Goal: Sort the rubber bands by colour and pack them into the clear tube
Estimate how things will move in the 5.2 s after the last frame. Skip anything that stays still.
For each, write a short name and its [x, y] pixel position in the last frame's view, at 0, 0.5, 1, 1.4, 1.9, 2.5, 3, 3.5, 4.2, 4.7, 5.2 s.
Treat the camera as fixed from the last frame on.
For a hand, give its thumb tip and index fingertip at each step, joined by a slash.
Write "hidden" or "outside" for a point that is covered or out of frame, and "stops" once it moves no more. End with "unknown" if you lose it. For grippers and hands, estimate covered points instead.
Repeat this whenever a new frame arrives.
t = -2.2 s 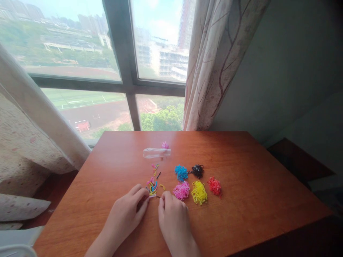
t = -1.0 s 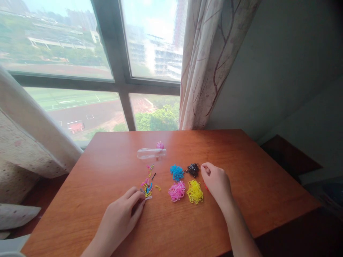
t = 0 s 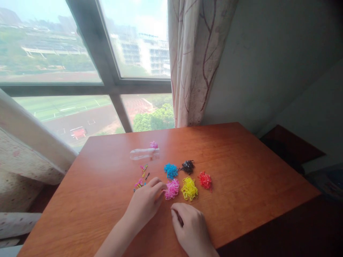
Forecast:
black rubber band: hidden [135, 192] [135, 196] [139, 202] stops
yellow rubber band: hidden hidden hidden [144, 195] [146, 196] [145, 200] [193, 187] [184, 195] hidden hidden hidden
blue rubber band: hidden hidden hidden hidden hidden [141, 196] [140, 195] [140, 195] [164, 174] [166, 168] hidden
left hand: [162, 191]/[166, 193] [132, 188]/[134, 184] [132, 196]/[134, 198] [134, 197]/[136, 200] [133, 198]/[135, 201] [134, 198]/[135, 202] [134, 197]/[135, 202] [134, 197]/[136, 200] [159, 177]/[162, 180] [163, 168]/[164, 169] [135, 197]/[137, 197]
right hand: [178, 212]/[171, 215] [176, 211]/[171, 215] [176, 210]/[171, 215] [157, 213]/[153, 219] [153, 206]/[149, 200] [152, 204]/[148, 205] [195, 191]/[197, 191] [186, 202]/[183, 202] [177, 210]/[172, 214] stops

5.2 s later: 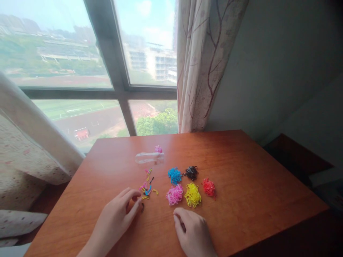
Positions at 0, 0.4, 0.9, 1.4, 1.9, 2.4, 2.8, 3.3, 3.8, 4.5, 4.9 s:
black rubber band: [143, 207] [143, 207] [149, 203] [150, 205] [150, 207] [197, 170] [195, 168] hidden hidden hidden hidden
yellow rubber band: [145, 198] [145, 198] [146, 198] [146, 199] [146, 199] [146, 199] [146, 199] [159, 200] [187, 189] hidden hidden
left hand: [140, 200]/[142, 200] [142, 213]/[142, 214] [145, 206]/[148, 210] [140, 202]/[141, 203] [139, 201]/[140, 207] [139, 201]/[140, 206] [140, 202]/[140, 206] [152, 201]/[154, 206] [180, 191]/[183, 194] [160, 183]/[162, 185] [140, 183]/[141, 181]
right hand: [180, 216]/[175, 221] [176, 215]/[172, 221] [161, 207]/[158, 209] [152, 210]/[152, 206] [158, 210]/[153, 211] [201, 172]/[200, 174] [199, 170]/[197, 171] [185, 214]/[181, 217] [185, 220]/[179, 220] [184, 221]/[179, 223] [170, 218]/[165, 220]

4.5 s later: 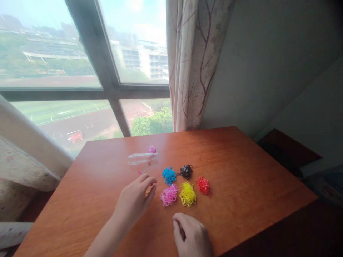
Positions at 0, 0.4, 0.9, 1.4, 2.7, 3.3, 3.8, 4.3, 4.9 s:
yellow rubber band: [149, 193] [149, 193] [149, 194] [148, 197] [187, 188] hidden hidden hidden hidden
black rubber band: hidden hidden hidden hidden [143, 206] [143, 206] [140, 208] [161, 204] [188, 169]
left hand: [153, 185]/[155, 187] [132, 186]/[134, 183] [136, 196]/[139, 196] [134, 200]/[138, 197] [135, 201]/[139, 199] [133, 201]/[135, 204] [132, 207]/[133, 209] [134, 212]/[135, 214] [134, 211]/[135, 212]
right hand: [179, 222]/[173, 224] [164, 220]/[159, 223] [154, 196]/[151, 196] [153, 197]/[151, 200] [191, 190]/[186, 193] [149, 212]/[147, 211] [147, 211]/[144, 213] [168, 207]/[165, 211] [192, 170]/[191, 171]

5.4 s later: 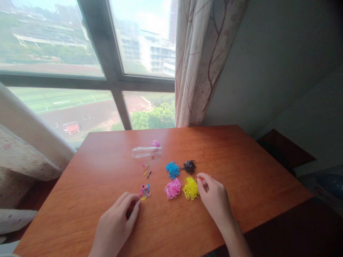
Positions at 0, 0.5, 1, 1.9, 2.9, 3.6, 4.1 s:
yellow rubber band: [143, 198] [164, 192] [195, 181] hidden hidden hidden hidden
pink rubber band: [149, 193] [149, 193] [149, 193] [149, 193] [147, 193] [163, 192] [171, 194]
left hand: [138, 203]/[139, 204] [158, 194]/[159, 199] [190, 184]/[191, 187] [136, 187]/[137, 187] [136, 191]/[138, 194] stops
right hand: [200, 180]/[197, 179] [190, 209]/[183, 207] [193, 208]/[187, 208] [182, 212]/[176, 212] [153, 197]/[148, 200] [168, 199]/[164, 199] [174, 196]/[171, 196]

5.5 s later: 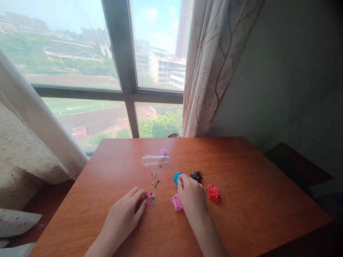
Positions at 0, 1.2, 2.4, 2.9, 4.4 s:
blue rubber band: [152, 203] [152, 203] [152, 203] [152, 203] [184, 181]
left hand: [145, 200]/[147, 203] [147, 202]/[146, 207] [158, 191]/[160, 195] [146, 199]/[148, 201] [145, 200]/[148, 203]
right hand: [182, 181]/[180, 184] [166, 227]/[162, 235] [165, 232]/[161, 235] [162, 220]/[157, 220] [184, 181]/[181, 184]

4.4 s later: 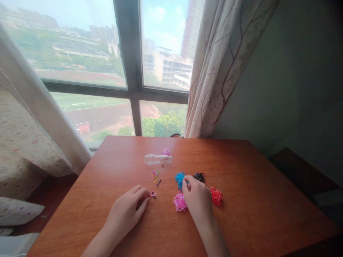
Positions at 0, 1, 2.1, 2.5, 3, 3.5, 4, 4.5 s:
small bunch of mixed rubber bands: [156, 178] [160, 181] [151, 197] [150, 198] [154, 195] stops
red rubber band: hidden hidden [152, 193] [152, 194] [155, 195] [219, 196] [224, 203] [223, 198]
left hand: [146, 198]/[149, 201] [159, 183]/[160, 185] [145, 200]/[147, 205] [145, 199]/[148, 204] stops
right hand: [187, 182]/[183, 185] [162, 228]/[157, 233] [156, 199]/[154, 200] [158, 197]/[154, 202] [161, 199]/[156, 202] [221, 198]/[220, 202] [229, 206]/[227, 208] [228, 202]/[224, 200]

